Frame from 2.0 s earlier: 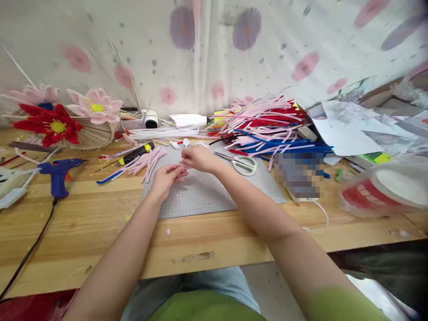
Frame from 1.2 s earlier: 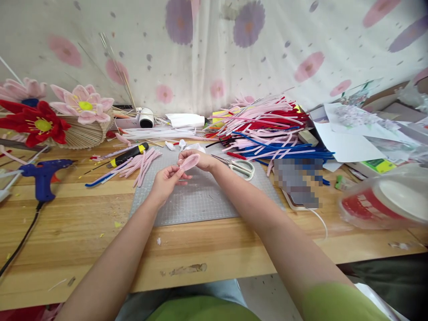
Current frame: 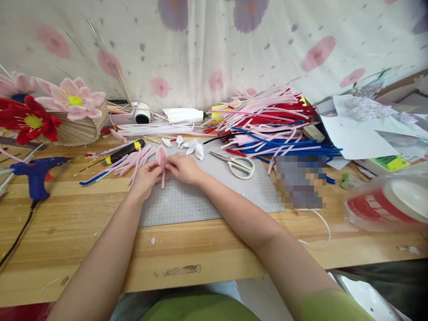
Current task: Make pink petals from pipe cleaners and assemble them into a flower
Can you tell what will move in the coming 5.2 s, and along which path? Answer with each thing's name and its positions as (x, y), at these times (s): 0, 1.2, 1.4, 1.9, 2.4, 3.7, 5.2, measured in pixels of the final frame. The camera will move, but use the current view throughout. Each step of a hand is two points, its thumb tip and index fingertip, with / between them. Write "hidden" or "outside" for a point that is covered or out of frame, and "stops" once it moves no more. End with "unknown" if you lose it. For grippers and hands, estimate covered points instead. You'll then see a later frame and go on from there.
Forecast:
pink pipe cleaner petal: (162, 159) (156, 161) (162, 165) (167, 167) (166, 167) (161, 164) (167, 166)
left hand: (167, 166)/(165, 166) (161, 169)/(160, 170) (167, 174)/(166, 174) (172, 177)/(171, 179) (172, 174)/(170, 177) (166, 171)/(164, 173) (170, 175)/(168, 179)
right hand: (167, 165)/(166, 168) (154, 165)/(158, 167) (153, 171)/(161, 172) (158, 168)/(164, 168) (158, 162)/(164, 164) (158, 168)/(163, 164) (160, 173)/(165, 169)

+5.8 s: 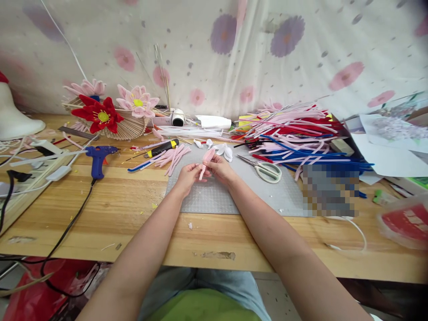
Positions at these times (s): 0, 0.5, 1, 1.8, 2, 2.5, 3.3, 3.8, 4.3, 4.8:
pink pipe cleaner petal: (207, 159) (209, 157) (209, 157) (207, 159) (206, 158) (195, 153) (200, 157) (206, 156) stops
left hand: (205, 163)/(206, 168) (203, 166)/(200, 165) (202, 163)/(200, 162) (207, 168)/(206, 169) (208, 167)/(207, 169) (199, 161)/(196, 164) (203, 164)/(199, 169) (208, 170)/(201, 167) (205, 168)/(203, 168) (204, 168)/(206, 171)

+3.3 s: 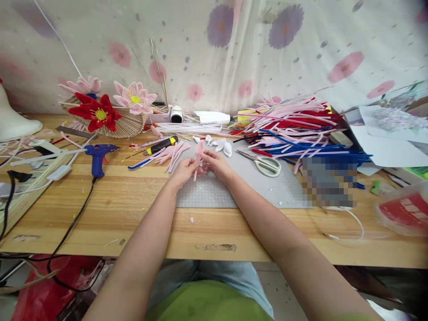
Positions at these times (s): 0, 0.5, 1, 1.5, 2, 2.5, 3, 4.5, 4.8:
pink pipe cleaner petal: (199, 152) (205, 152) (206, 153) (206, 154) (208, 151) (206, 153) (205, 155) (204, 165) (204, 164)
left hand: (202, 159)/(198, 165) (207, 166)/(201, 163) (204, 164)/(202, 164) (204, 164)/(205, 167) (195, 155)/(197, 157) (202, 161)/(202, 161) (207, 164)/(206, 166) (205, 163)/(205, 167) (209, 165)/(208, 167)

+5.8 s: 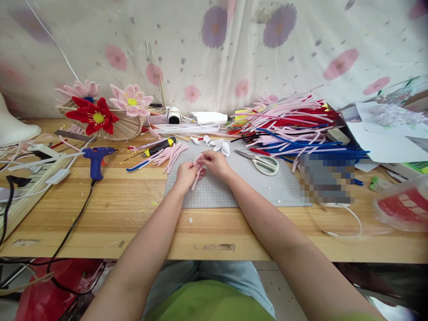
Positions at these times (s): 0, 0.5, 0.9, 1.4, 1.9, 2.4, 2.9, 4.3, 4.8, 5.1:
pink pipe cleaner petal: (199, 163) (191, 154) (190, 162) (190, 160) (191, 162) (193, 162) (197, 165) (194, 160) (192, 163) (190, 162)
left hand: (204, 163)/(203, 167) (196, 152)/(198, 156) (193, 155)/(193, 157) (195, 160)/(195, 162) (196, 164)/(196, 164) (192, 161)/(192, 156) (194, 161)/(192, 159) (191, 156)/(191, 158) (195, 159)/(191, 162) (196, 162)/(193, 163)
right hand: (198, 161)/(202, 164) (193, 158)/(193, 165) (193, 167)/(198, 174) (192, 166)/(196, 171) (193, 166)/(199, 172) (198, 166)/(202, 172) (202, 167)/(208, 173) (196, 165)/(199, 170) (193, 171)/(198, 176) (191, 169)/(195, 175)

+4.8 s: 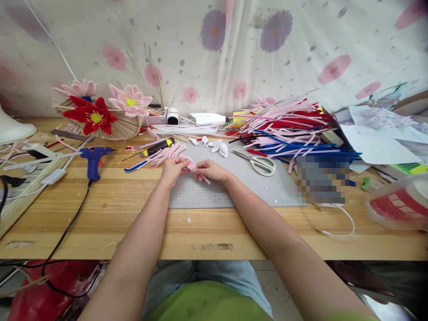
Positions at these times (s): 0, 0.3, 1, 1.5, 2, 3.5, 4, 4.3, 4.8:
right hand: (191, 172)/(196, 177) (190, 170)/(193, 176) (187, 172)/(191, 178) (187, 166)/(192, 174) (188, 165)/(190, 172) (193, 164)/(194, 167) (193, 163)/(196, 163) stops

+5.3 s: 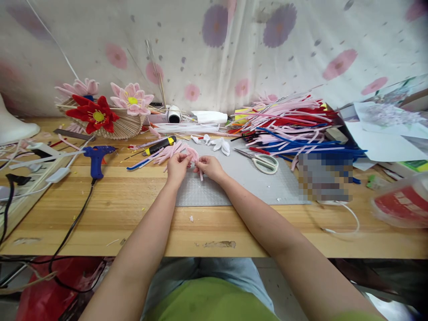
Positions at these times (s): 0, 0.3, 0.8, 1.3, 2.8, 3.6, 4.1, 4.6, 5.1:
pink pipe cleaner petal: (193, 156) (192, 156) (190, 160) (192, 159) (191, 158) (191, 153) (205, 152) stops
left hand: (193, 155)/(188, 158) (195, 155)/(191, 157) (194, 154)/(192, 159) (189, 150)/(194, 149) (195, 154)/(194, 154) (199, 156)/(196, 155) (203, 160)/(201, 163) (203, 159)/(199, 164) (201, 155)/(198, 162)
right hand: (194, 162)/(197, 166) (193, 161)/(195, 166) (190, 167)/(192, 171) (191, 166)/(193, 171) (188, 166)/(192, 169) (200, 155)/(202, 161) (199, 154)/(203, 159) (198, 154)/(204, 163) (196, 153)/(202, 163)

